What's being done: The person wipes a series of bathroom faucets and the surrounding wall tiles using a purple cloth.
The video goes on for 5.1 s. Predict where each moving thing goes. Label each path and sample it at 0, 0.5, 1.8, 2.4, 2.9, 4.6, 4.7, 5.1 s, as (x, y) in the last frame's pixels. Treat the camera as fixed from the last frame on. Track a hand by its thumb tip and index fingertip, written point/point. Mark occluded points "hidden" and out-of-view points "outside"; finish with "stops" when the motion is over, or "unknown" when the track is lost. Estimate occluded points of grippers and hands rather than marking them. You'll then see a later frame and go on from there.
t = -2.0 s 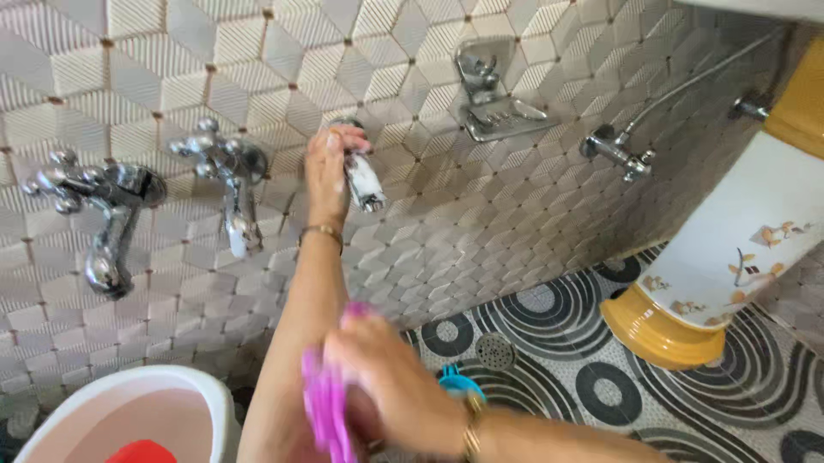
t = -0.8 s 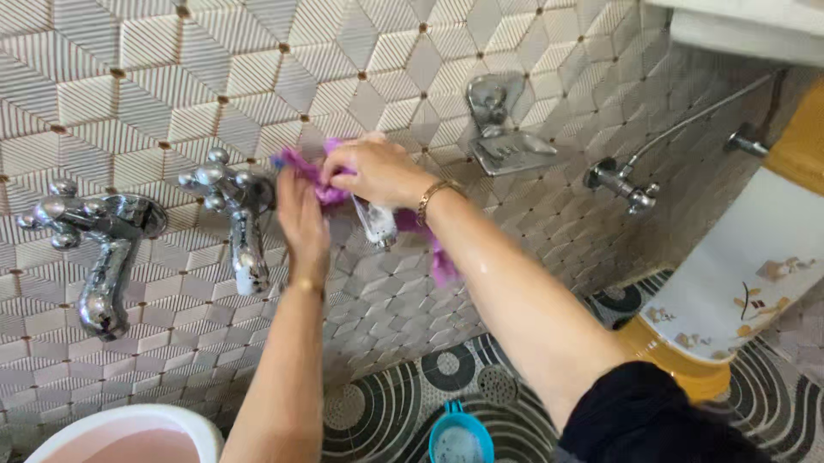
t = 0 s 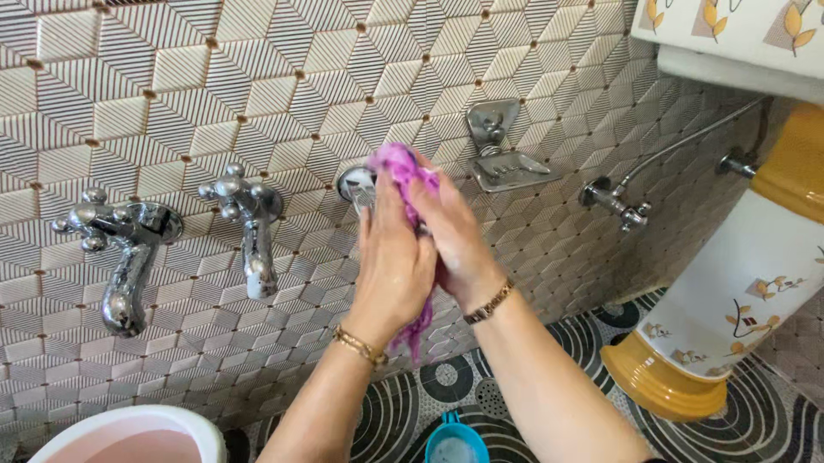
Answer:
purple cloth: (407, 193) (351, 168) (359, 113) (331, 91) outside outside outside (251, 38)
left hand: (429, 233)/(391, 168) (412, 232)/(400, 226) (400, 226)/(391, 226) (398, 227)/(389, 227) (406, 233)/(395, 233) (382, 228)/(391, 235) (379, 227)/(388, 234) (372, 225)/(381, 238)
right hand: (415, 186)/(397, 157) (344, 175)/(330, 163) (338, 186)/(345, 178) (335, 126)/(303, 116) outside outside outside (280, 38)/outside

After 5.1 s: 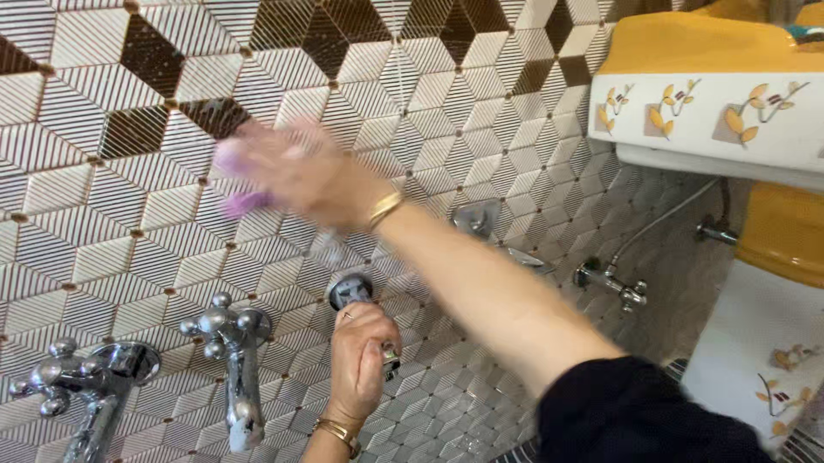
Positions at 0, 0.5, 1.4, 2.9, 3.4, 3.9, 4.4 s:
purple cloth: (247, 174) (177, 223) outside (338, 216) (308, 213) (334, 226) (326, 239)
left hand: (381, 340)/(390, 349) (385, 352)/(389, 357) (236, 258)/(87, 163) (337, 353)/(326, 322) (335, 355)/(302, 326) (341, 349)/(308, 321) (348, 354)/(310, 316)
right hand: (275, 171)/(236, 132) (221, 219)/(171, 196) outside (371, 226)/(318, 258) (305, 266)/(292, 258) (320, 282)/(310, 282) (336, 302)/(334, 301)

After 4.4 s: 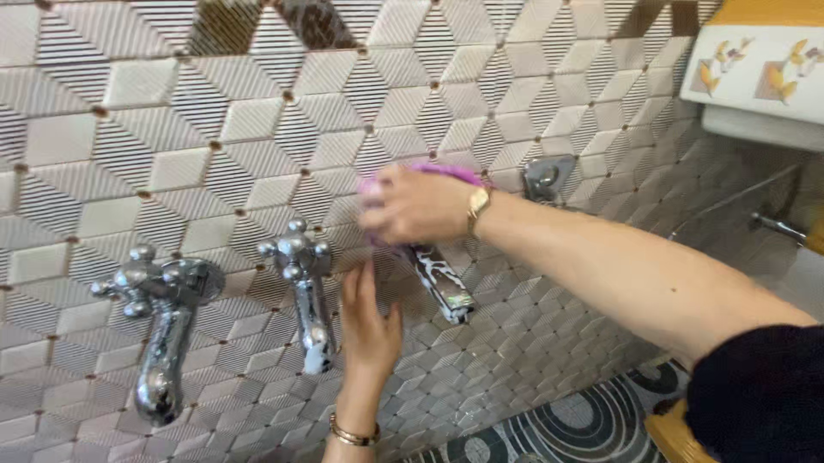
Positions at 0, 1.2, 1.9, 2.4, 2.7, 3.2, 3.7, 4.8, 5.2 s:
purple cloth: (399, 186) (424, 227) (453, 210) (454, 218) (552, 93) (480, 220) (445, 287) (432, 241) (426, 245)
left hand: (399, 306)/(369, 263) (484, 316)/(475, 282) (491, 307)/(477, 297) (486, 311)/(475, 306) (491, 312)/(478, 307) (484, 295)/(448, 258) (444, 307)/(393, 265) (413, 243)/(411, 232) (404, 250)/(405, 240)
right hand: (400, 252)/(397, 251) (428, 241)/(414, 229) (446, 221)/(445, 197) (448, 227)/(458, 203) (578, 62)/(573, 57) (472, 183)/(462, 159) (428, 276)/(413, 279) (432, 243)/(426, 235) (419, 242)/(414, 236)

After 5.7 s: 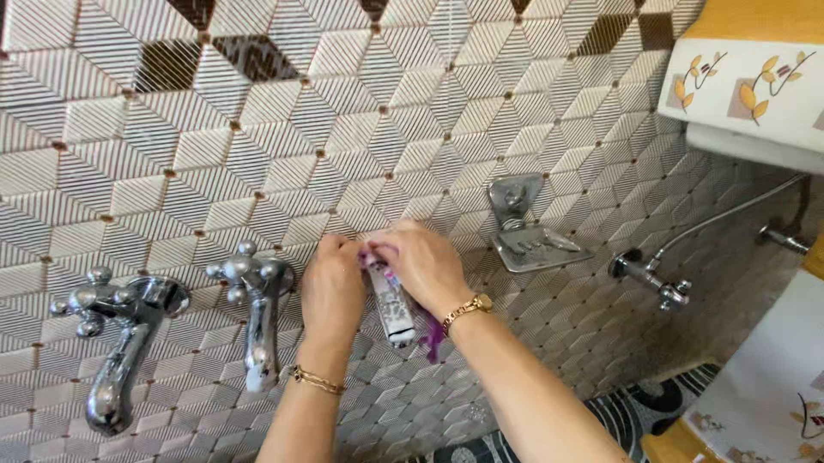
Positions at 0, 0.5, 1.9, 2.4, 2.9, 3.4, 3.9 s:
purple cloth: (384, 262) (379, 263) (418, 337) (403, 318) (420, 324) (424, 323) (400, 325)
left hand: (353, 253)/(359, 244) (358, 258)/(366, 248) (393, 345)/(393, 313) (401, 342)/(381, 280) (398, 341)/(395, 299) (391, 328)/(397, 298) (374, 331)/(378, 302)
right hand: (378, 248)/(369, 246) (382, 246)/(371, 242) (409, 341)/(403, 306) (385, 303)/(392, 289) (405, 327)/(403, 290) (402, 316)/(400, 287) (385, 333)/(378, 297)

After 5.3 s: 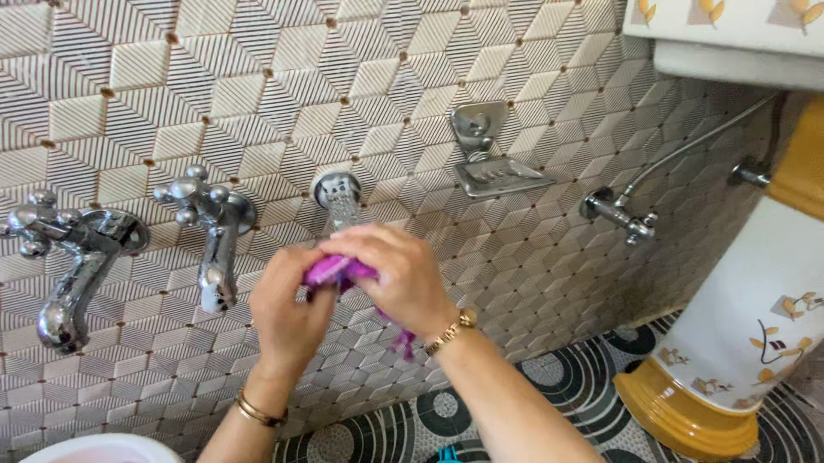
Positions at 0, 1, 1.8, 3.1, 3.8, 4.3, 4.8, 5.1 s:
purple cloth: (345, 273) (356, 309) (403, 328) (378, 295) (370, 303) (404, 263) (370, 229) (368, 213)
left hand: (329, 273)/(325, 254) (336, 262)/(355, 229) (355, 281)/(344, 255) (350, 264)/(347, 255) (346, 266)/(351, 262) (320, 248)/(322, 232) (360, 231)/(339, 196) (358, 236)/(338, 199)
right hand: (339, 270)/(328, 248) (382, 251)/(375, 248) (389, 267)/(375, 270) (376, 256)/(381, 255) (383, 253)/(387, 260) (400, 234)/(412, 207) (364, 185)/(360, 182) (362, 187)/(356, 169)

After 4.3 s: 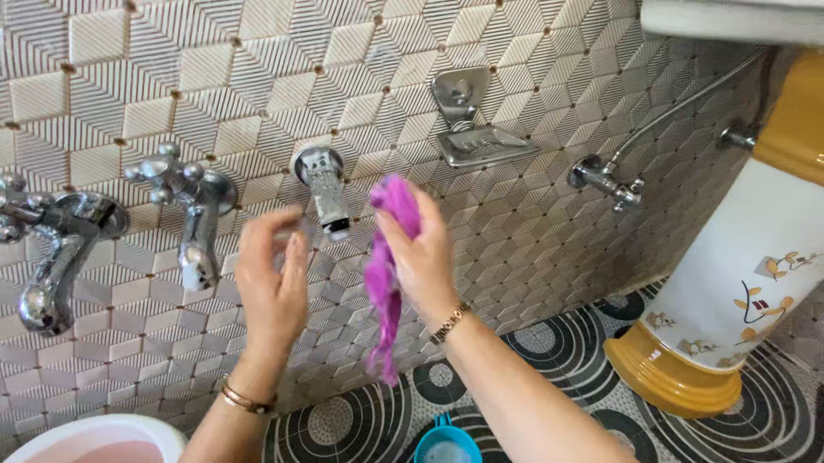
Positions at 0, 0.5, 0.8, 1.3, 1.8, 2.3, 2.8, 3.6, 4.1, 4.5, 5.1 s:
purple cloth: (389, 251) (353, 216) (349, 200) (356, 227) (355, 187) (350, 197) (364, 270) (351, 222) (363, 308) (327, 293) (303, 195)
left hand: (297, 240)/(299, 223) (339, 220)/(315, 183) (338, 225)/(315, 186) (333, 220)/(314, 182) (335, 227)/(312, 187) (333, 224)/(315, 186) (329, 227)/(311, 186) (333, 226)/(311, 185) (363, 274)/(321, 230) (304, 258)/(301, 258) (308, 197)/(301, 193)
right hand: (382, 221)/(394, 191) (343, 170)/(339, 167) (340, 172)/(333, 153) (338, 166)/(337, 173) (358, 174)/(362, 170) (343, 179)/(342, 164) (359, 222)/(346, 212) (341, 177)/(330, 167) (353, 260)/(351, 244) (396, 223)/(390, 211) (340, 212)/(327, 195)

